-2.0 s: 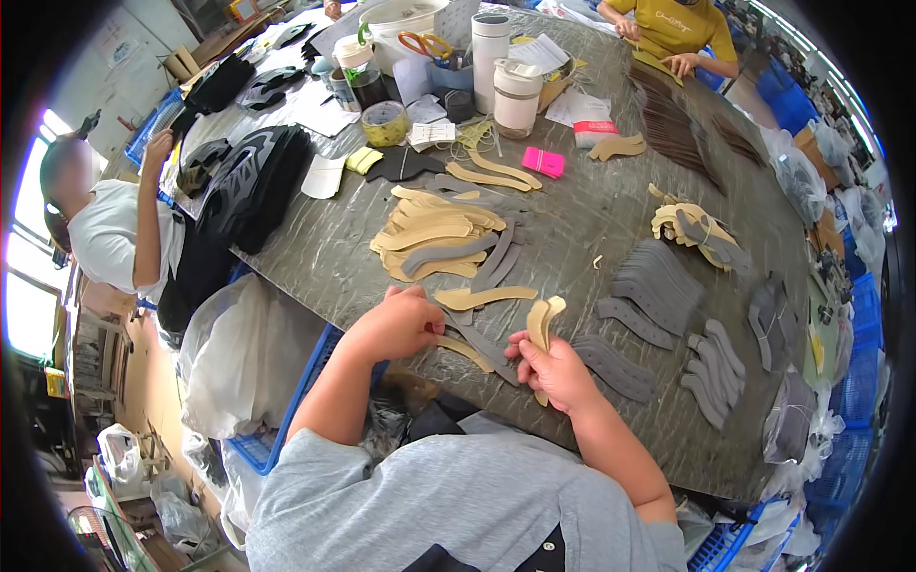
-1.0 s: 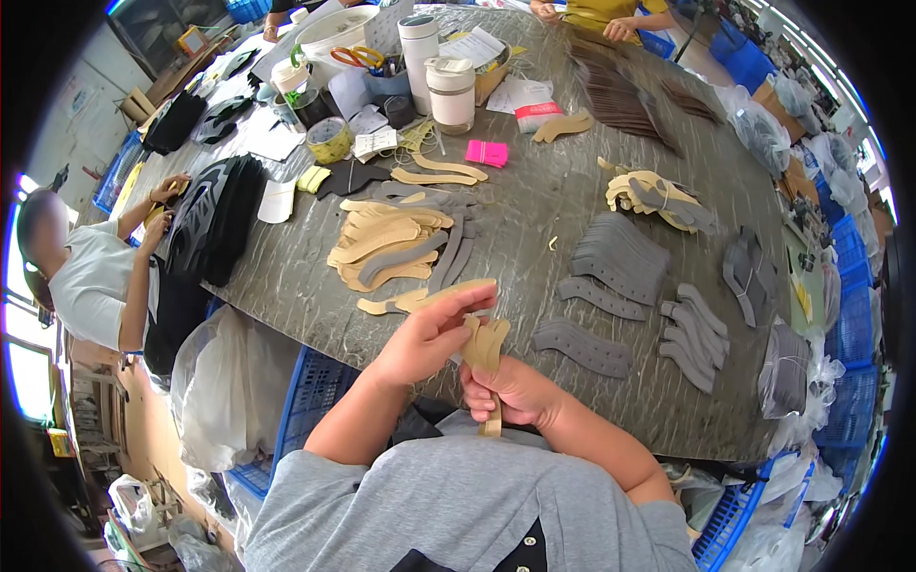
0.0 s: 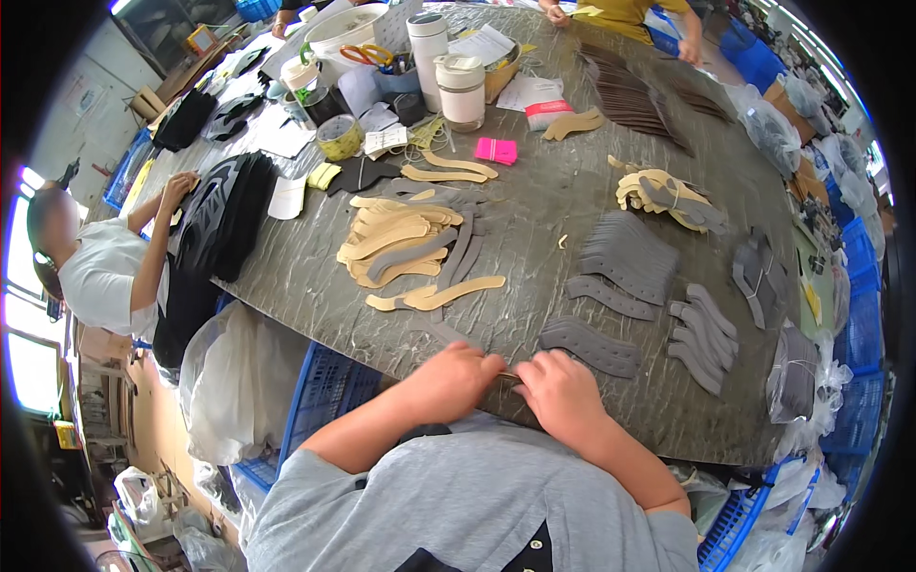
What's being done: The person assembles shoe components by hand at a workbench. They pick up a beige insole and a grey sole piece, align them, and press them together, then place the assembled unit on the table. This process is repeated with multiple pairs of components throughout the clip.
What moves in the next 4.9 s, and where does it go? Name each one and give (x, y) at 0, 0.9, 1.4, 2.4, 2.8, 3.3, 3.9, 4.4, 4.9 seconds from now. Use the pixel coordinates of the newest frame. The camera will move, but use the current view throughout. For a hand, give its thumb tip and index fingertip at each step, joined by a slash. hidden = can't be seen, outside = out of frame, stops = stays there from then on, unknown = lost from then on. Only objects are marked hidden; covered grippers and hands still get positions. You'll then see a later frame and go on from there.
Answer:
grey curved strip: (447, 333) (494, 348) hidden hidden hidden hidden hidden hidden hidden
beige curved strip: (458, 290) (458, 290) (458, 290) (458, 290) (458, 291) (479, 391) hidden hidden hidden
beige curved strip: (401, 299) (401, 299) (401, 299) (401, 299) (401, 299) (401, 299) (401, 299) (401, 299) (478, 361)
left hand: (486, 389)/(497, 372) (471, 353)/(472, 344) (470, 366)/(486, 349) (486, 386)/(507, 353) (424, 320)/(434, 297) (464, 373)/(469, 365) (457, 324)/(452, 319) (481, 364)/(490, 353) (460, 357)/(460, 354)
right hand: (524, 390)/(526, 376) (510, 388)/(505, 381) (511, 386)/(508, 376) (519, 384)/(515, 361) (521, 384)/(514, 371) (506, 390)/(499, 376) (507, 384)/(503, 375) (508, 389)/(505, 376) (499, 390)/(492, 372)

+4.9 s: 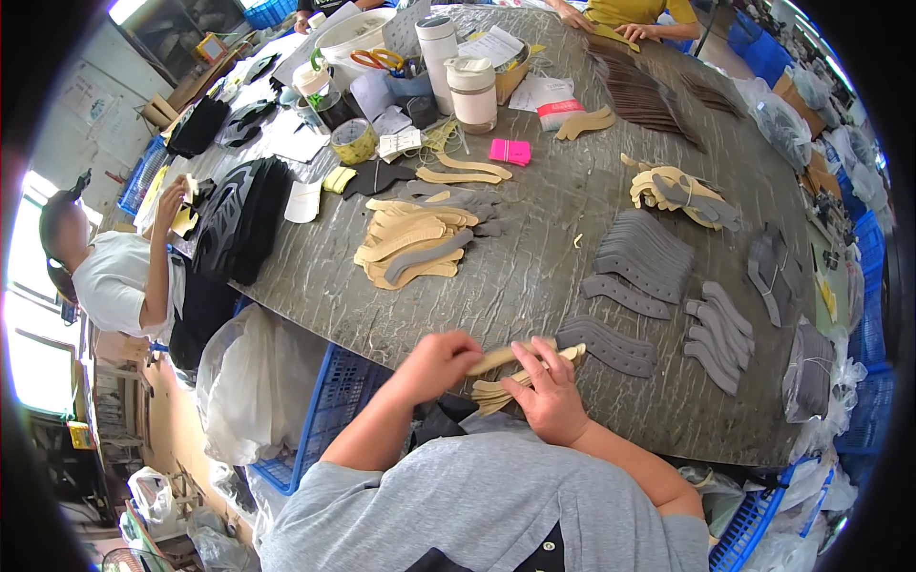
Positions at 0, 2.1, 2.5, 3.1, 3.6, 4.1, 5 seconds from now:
bundle of beige-backed curved strips: (515, 383) (514, 375) (518, 371) (524, 380) (522, 374) (543, 375) (560, 312)
left hand: (478, 357)/(477, 354) (487, 350)/(498, 354) (503, 378)/(517, 337) (491, 365)/(495, 338) (503, 371)/(508, 352) (517, 382)/(539, 343) (520, 266)/(536, 273)
right hand: (516, 390)/(509, 372) (517, 382)/(512, 361) (527, 372)/(522, 346) (547, 391)/(540, 374) (536, 390)/(541, 365) (548, 393)/(555, 364) (578, 358)/(588, 335)

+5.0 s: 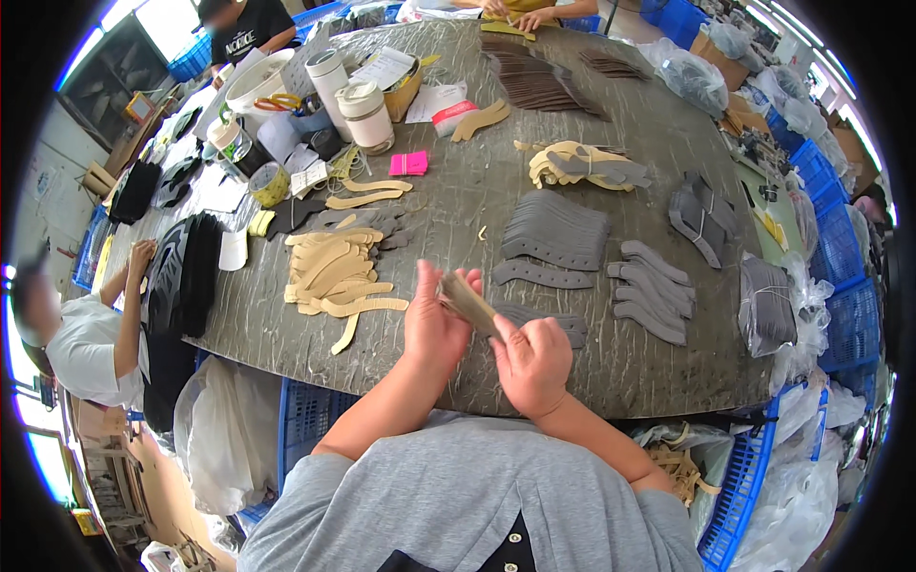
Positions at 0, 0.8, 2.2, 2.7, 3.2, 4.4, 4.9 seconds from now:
bundle of beige-backed curved strips: (471, 305) (466, 345) hidden (420, 381) hidden hidden hidden
grey curved strip: hidden hidden (544, 343) (530, 352) (522, 349) (533, 346) hidden
beige backing paper strips: hidden hidden (568, 334) (602, 355) (586, 354) hidden hidden
left hand: (423, 270)/(446, 273) (446, 271)/(471, 281) (526, 336)/(527, 325) (477, 339)/(469, 344) (478, 336)/(470, 337) (487, 338)/(485, 332) (557, 378)/(565, 308)
right hand: (498, 343)/(498, 319) (505, 371)/(519, 322) (580, 329)/(579, 329) (582, 356)/(588, 352) (565, 353)/(573, 352) (577, 357)/(580, 346) (564, 355)/(561, 347)

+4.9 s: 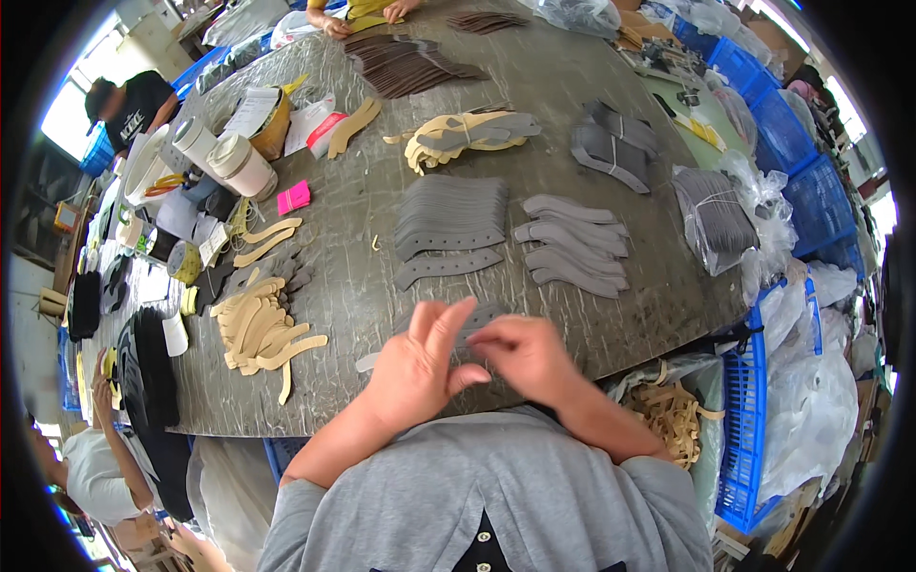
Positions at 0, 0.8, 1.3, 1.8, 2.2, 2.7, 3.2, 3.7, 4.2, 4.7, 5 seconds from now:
grey curved strip: (375, 359) (450, 353) (442, 321) (447, 342) (449, 335) (451, 334) (567, 283) (549, 280) stops
grey curved strip: hidden hidden hidden hidden hidden hidden hidden (378, 362) (455, 346) (443, 322) (444, 329)
beige backing paper strips: hidden hidden (551, 295) (527, 319) (524, 318) (519, 317) (508, 324) (495, 332) (478, 343) (566, 309) (557, 329)
left hand: (481, 372)/(463, 300) (472, 370)/(466, 313) (393, 332)/(384, 332) (403, 346)/(396, 351) (410, 343)/(402, 342) (410, 342)/(400, 338) (419, 341)/(412, 320) (496, 403)/(480, 313) (479, 367)/(469, 313) (397, 335)/(388, 332) (388, 340)/(382, 341)
right hand: (487, 343)/(482, 335) (451, 352)/(448, 358) (588, 262)/(592, 276) (502, 330)/(507, 325) (502, 326)/(509, 323) (504, 324)/(517, 317) (608, 286)/(612, 277) (452, 362)/(447, 357) (459, 355)/(457, 356) (587, 258)/(583, 264) (533, 310)/(535, 306)

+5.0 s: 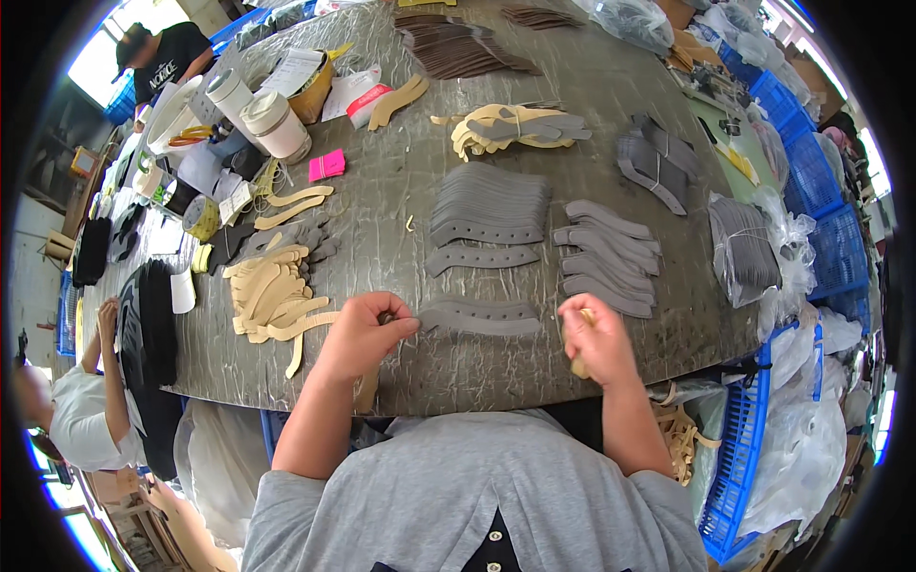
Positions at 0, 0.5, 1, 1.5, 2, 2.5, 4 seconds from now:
bundle of beige-backed curved strips: (369, 383) (378, 379) (382, 381) (380, 387) (416, 378) hidden (361, 366)
grey curved strip: (479, 323) (475, 313) (477, 313) (479, 310) (604, 293) stops
grey curved strip: hidden hidden hidden hidden hidden (406, 346) (461, 294)
beige backing paper strips: (584, 337) (552, 330) (548, 342) (582, 333) hidden hidden (596, 308)
left hand: (414, 325)/(407, 326) (424, 318)/(421, 320) (427, 317)/(420, 315) (426, 315)/(419, 311) (448, 323)/(449, 291) (522, 398)/(516, 299) (391, 303)/(385, 307)
right hand: (563, 315)/(566, 311) (522, 313)/(531, 309) (522, 310)/(530, 306) (520, 310)/(531, 297) (638, 298)/(642, 292) (480, 346)/(475, 343) (582, 308)/(588, 305)

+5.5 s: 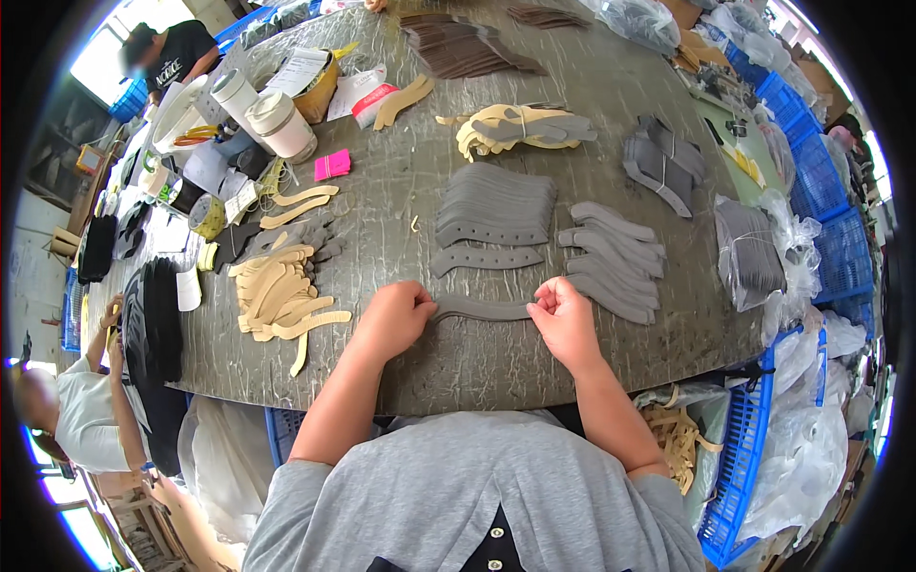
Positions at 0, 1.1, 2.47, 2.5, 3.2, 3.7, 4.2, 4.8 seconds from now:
bundle of beige-backed curved strips: hidden hidden hidden hidden hidden (367, 361) (385, 373) (387, 378)
grey curved strip: (482, 309) (483, 309) (626, 274) stops
grey curved strip: hidden hidden (401, 332) (400, 332) (482, 347) (467, 303) (483, 305) (481, 306)
beige backing paper strips: hidden hidden hidden hidden hidden (606, 328) (557, 346) hidden
left hand: (432, 307)/(424, 304) (432, 310)/(426, 305) (519, 386)/(512, 294) (518, 388)/(511, 295) (479, 318)/(480, 288) (406, 299)/(403, 304) (430, 307)/(421, 308) (432, 309)/(422, 307)
right hand: (530, 305)/(538, 297) (529, 302)/(539, 290) (482, 337)/(477, 330) (481, 338)/(477, 332) (517, 311)/(512, 312) (615, 276)/(617, 276) (531, 299)/(540, 296) (528, 302)/(541, 298)

